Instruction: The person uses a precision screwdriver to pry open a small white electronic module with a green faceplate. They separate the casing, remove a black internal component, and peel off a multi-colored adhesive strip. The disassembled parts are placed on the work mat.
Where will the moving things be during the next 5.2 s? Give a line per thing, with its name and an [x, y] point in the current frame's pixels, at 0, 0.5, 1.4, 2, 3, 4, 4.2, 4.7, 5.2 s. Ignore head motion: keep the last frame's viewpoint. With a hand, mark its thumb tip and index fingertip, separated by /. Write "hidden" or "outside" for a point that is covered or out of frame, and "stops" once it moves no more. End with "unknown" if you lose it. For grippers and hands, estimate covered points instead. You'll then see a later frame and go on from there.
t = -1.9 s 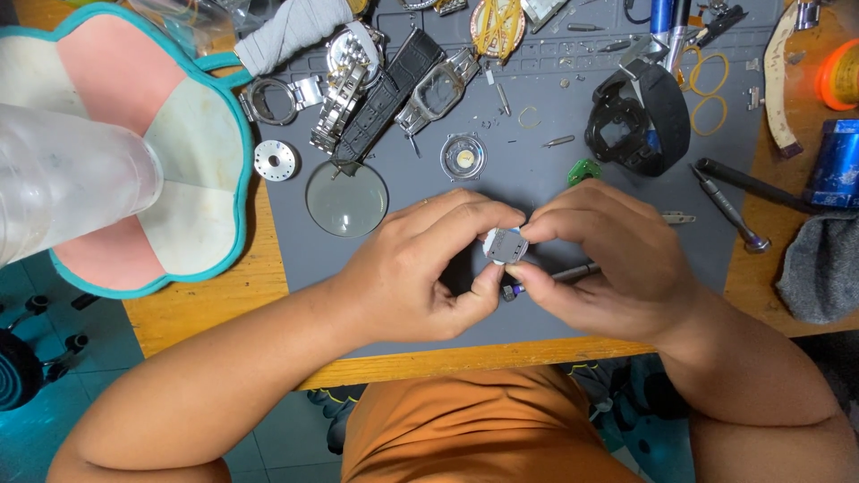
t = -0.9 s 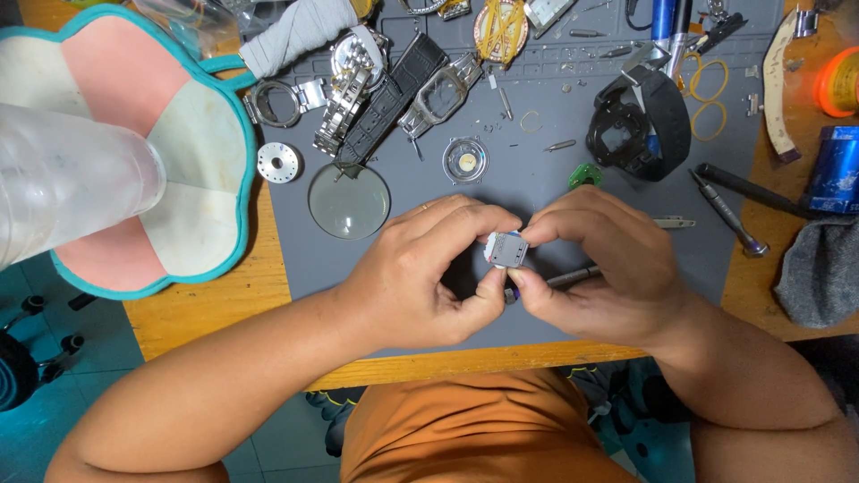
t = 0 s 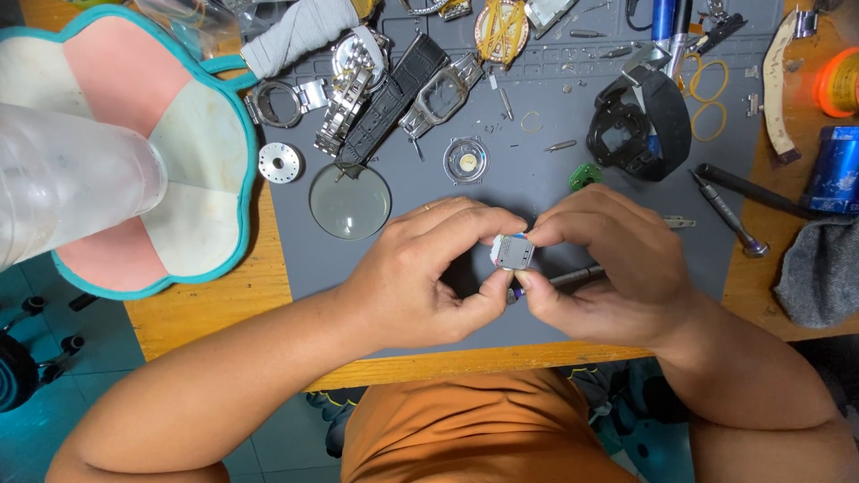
white plastic module frame: [509, 251] [510, 251] [519, 241] [518, 236] [516, 234] [512, 229] [511, 228] [514, 229] [518, 235]
dark gray LCD panel: [515, 252] [517, 252] [527, 240] [526, 235] [524, 233] [519, 225] [518, 224] [522, 228] [527, 233]
left hand: [509, 267]/[519, 229] [506, 268]/[521, 232] [516, 280]/[531, 216] [514, 272]/[530, 214] [513, 266]/[528, 210] [509, 259]/[526, 214] [507, 254]/[528, 215] [513, 262]/[529, 211] [520, 275]/[520, 206]
right hand: [520, 270]/[536, 239] [521, 267]/[539, 237] [537, 260]/[549, 221] [537, 259]/[554, 219] [542, 264]/[541, 235] [552, 245]/[542, 218] [553, 233]/[543, 216] [554, 241]/[544, 219] [547, 259]/[540, 229]

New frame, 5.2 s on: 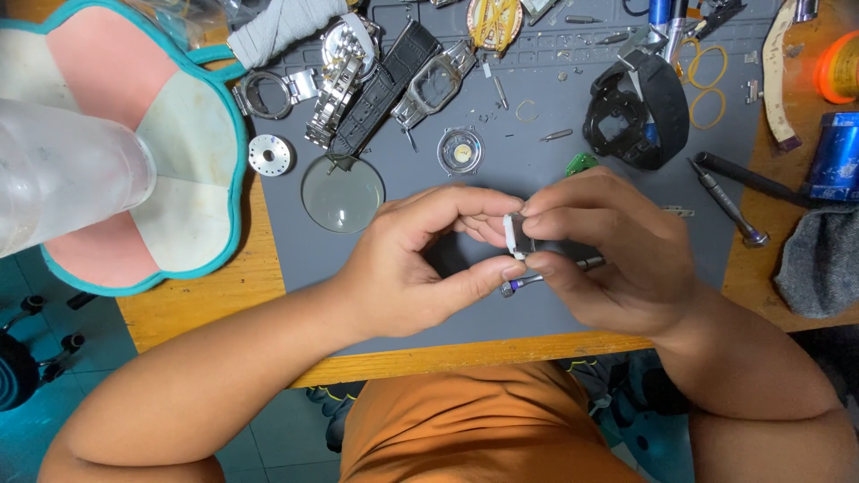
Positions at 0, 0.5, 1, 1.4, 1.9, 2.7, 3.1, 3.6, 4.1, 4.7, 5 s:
white plastic module frame: [513, 235] [526, 226] [519, 244] [521, 254] [521, 255] [523, 259] [524, 258] [513, 221] [517, 211] [510, 214] [507, 219]
dark gray LCD panel: [522, 233] [533, 224] [526, 243] [527, 250] [526, 251] [526, 253] [528, 251] [519, 224] [523, 216] [515, 218] [511, 223]
left hand: [515, 276]/[515, 206] [505, 248]/[509, 196] [499, 237]/[517, 222] [496, 244]/[518, 236] [491, 245]/[516, 236] [487, 245]/[516, 241] [490, 244]/[518, 239] [493, 236]/[514, 203] [500, 227]/[510, 202] [493, 223]/[498, 218] [492, 221]/[497, 228]
right hand: [542, 259]/[535, 229] [566, 240]/[544, 214] [552, 247]/[535, 235] [552, 253]/[537, 240] [547, 254]/[536, 241] [548, 255]/[536, 242] [547, 252]/[537, 241] [530, 247]/[544, 228] [523, 235]/[549, 220] [517, 241]/[545, 222] [516, 249]/[538, 232]

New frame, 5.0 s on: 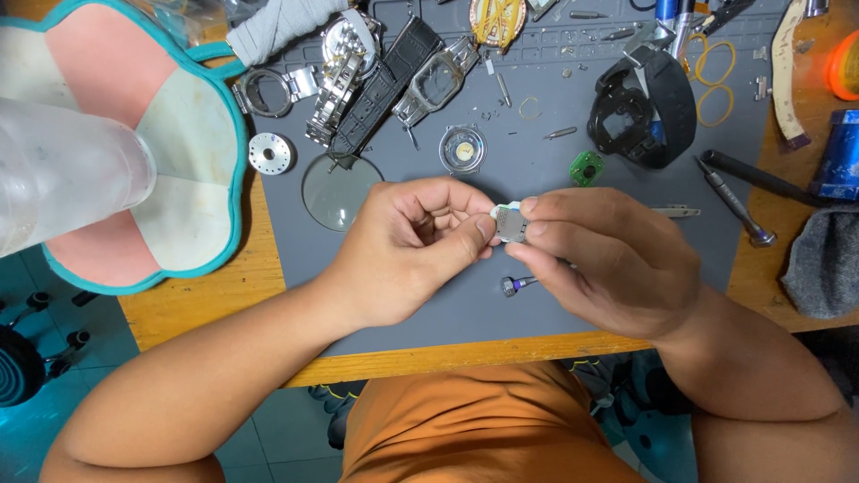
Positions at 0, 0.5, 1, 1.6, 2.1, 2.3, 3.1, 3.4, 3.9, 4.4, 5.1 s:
dark gray LCD panel: [511, 225] [517, 223] [515, 219] [514, 219] [519, 219] [516, 225] [524, 238] [524, 237] [524, 235] [522, 235] [521, 242]
red, green and blue striped film: hidden hidden hidden [509, 202] [508, 205] [505, 211] [512, 221] [511, 221] [508, 221] [511, 219] [508, 227]
left hand: [492, 222]/[497, 230] [489, 223]/[500, 229] [491, 217]/[497, 222] [490, 216]/[497, 222] [489, 220]/[504, 218] [482, 219]/[505, 223] [487, 235]/[500, 239] [483, 235]/[497, 239] [486, 232]/[501, 238] [488, 232]/[500, 239] [491, 244]/[498, 248]
right hand: [517, 251]/[538, 235] [521, 248]/[545, 237] [520, 251]/[547, 240] [525, 252]/[549, 244] [529, 252]/[555, 245] [531, 256]/[559, 248] [527, 266]/[576, 261] [523, 260]/[573, 258] [525, 260]/[567, 253] [526, 256]/[553, 248] [523, 267]/[553, 260]

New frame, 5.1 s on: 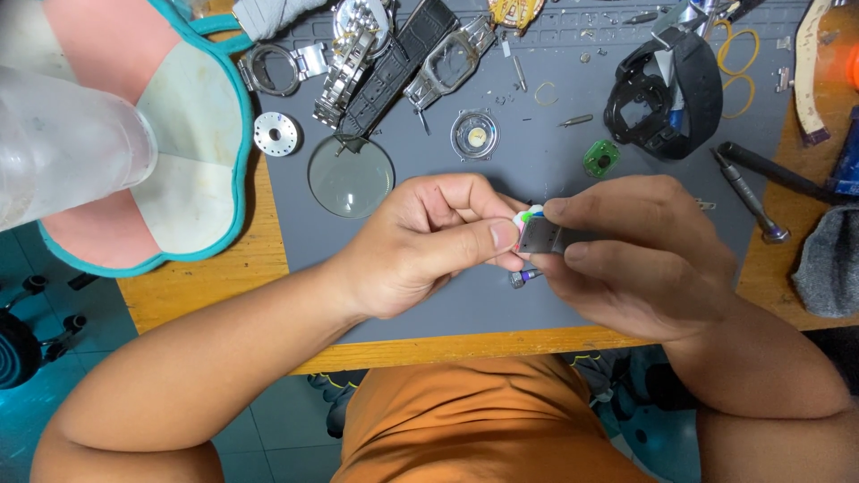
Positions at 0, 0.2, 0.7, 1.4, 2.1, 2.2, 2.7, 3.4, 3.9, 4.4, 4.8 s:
white plastic module frame: [533, 229] [531, 230] [531, 231] [535, 234] [536, 241] [534, 237] [544, 259] [531, 237] [494, 215] [504, 229] [522, 235]
dark gray LCD panel: [541, 236] [540, 237] [539, 237] [550, 235] [556, 242] [559, 241] [582, 210] [581, 201] hidden hidden hidden
red, green and blue striped film: [529, 220] [527, 220] [527, 221] [532, 232] [536, 241] [536, 237] [544, 259] [533, 237] [495, 215] [504, 229] [522, 235]
left hand: [511, 237]/[517, 241] [506, 239]/[513, 244] [510, 237]/[512, 240] [531, 278]/[544, 210] [531, 284]/[530, 228] [532, 282]/[532, 223] [546, 301]/[559, 204] [529, 278]/[528, 208] [478, 238]/[509, 182] [475, 245]/[530, 199] [497, 256]/[546, 205]
right hand: [541, 261]/[576, 255] [540, 257]/[576, 252] [538, 259]/[576, 259] [550, 264]/[570, 247] [554, 274]/[576, 260] [559, 271]/[582, 263] [611, 221]/[603, 209] [611, 213]/[600, 191] [526, 243]/[513, 223] [525, 245]/[535, 264] [576, 219]/[556, 223]

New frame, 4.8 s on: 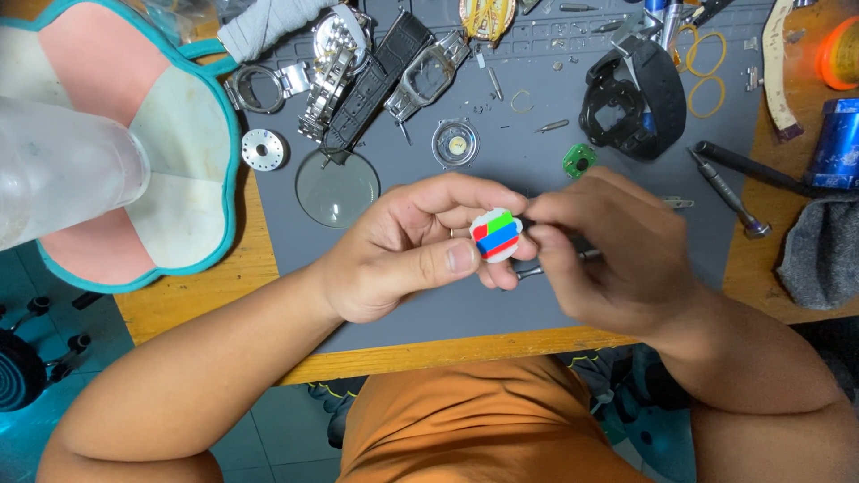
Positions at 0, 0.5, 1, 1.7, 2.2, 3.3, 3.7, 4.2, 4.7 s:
white plastic module frame: [495, 235] [513, 245] [514, 246] [486, 229] [517, 245] [509, 229] [508, 233] [512, 240] [518, 230]
red, green and blue striped film: [495, 235] [513, 245] [514, 246] [479, 231] [519, 249] [512, 229] [513, 233] [517, 240] [521, 235]
left hand: [471, 256]/[517, 206] [505, 286]/[531, 213] [508, 280]/[531, 219] [509, 248]/[535, 229] [512, 236]/[554, 238] [515, 243]/[510, 246] [510, 244]/[506, 249] [512, 246]/[523, 257] [517, 245]/[532, 233]
right hand: [548, 219]/[531, 224] [524, 271]/[541, 249] [529, 267]/[535, 249] [513, 243]/[526, 222] [495, 247]/[544, 214] [507, 242]/[540, 222] [511, 248]/[535, 239] [513, 263]/[523, 246] [534, 243]/[541, 228]

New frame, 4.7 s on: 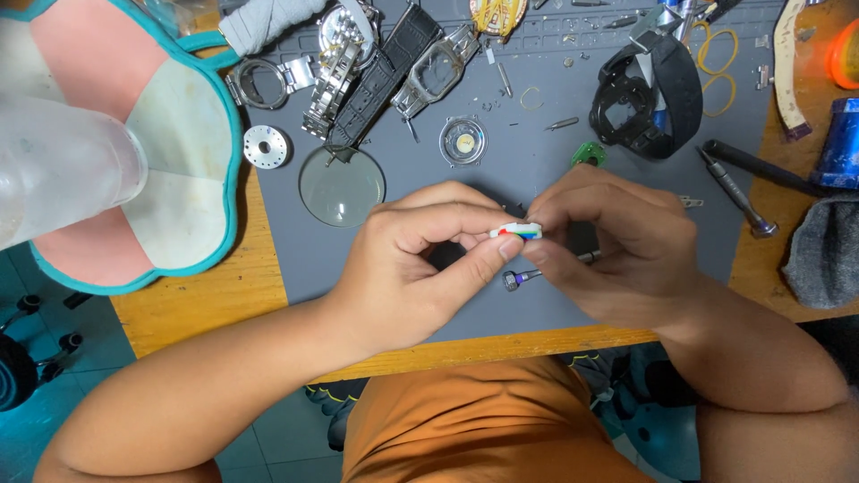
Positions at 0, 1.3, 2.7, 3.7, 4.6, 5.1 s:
white plastic module frame: [515, 229] [519, 225] [486, 170] [454, 253] [447, 240] [449, 240]
red, green and blue striped film: [518, 235] [521, 232] [556, 224] [516, 209] [506, 218] [516, 224]
left hand: [514, 245]/[529, 232] [511, 247]/[523, 237] [488, 200]/[499, 178] [443, 234]/[416, 235] [451, 260]/[430, 227] [441, 275]/[433, 251]
right hand: [531, 242]/[538, 227] [544, 243]/[541, 227] [572, 228]/[577, 225] [536, 212]/[537, 209] [528, 248]/[505, 225] [577, 197]/[569, 172]

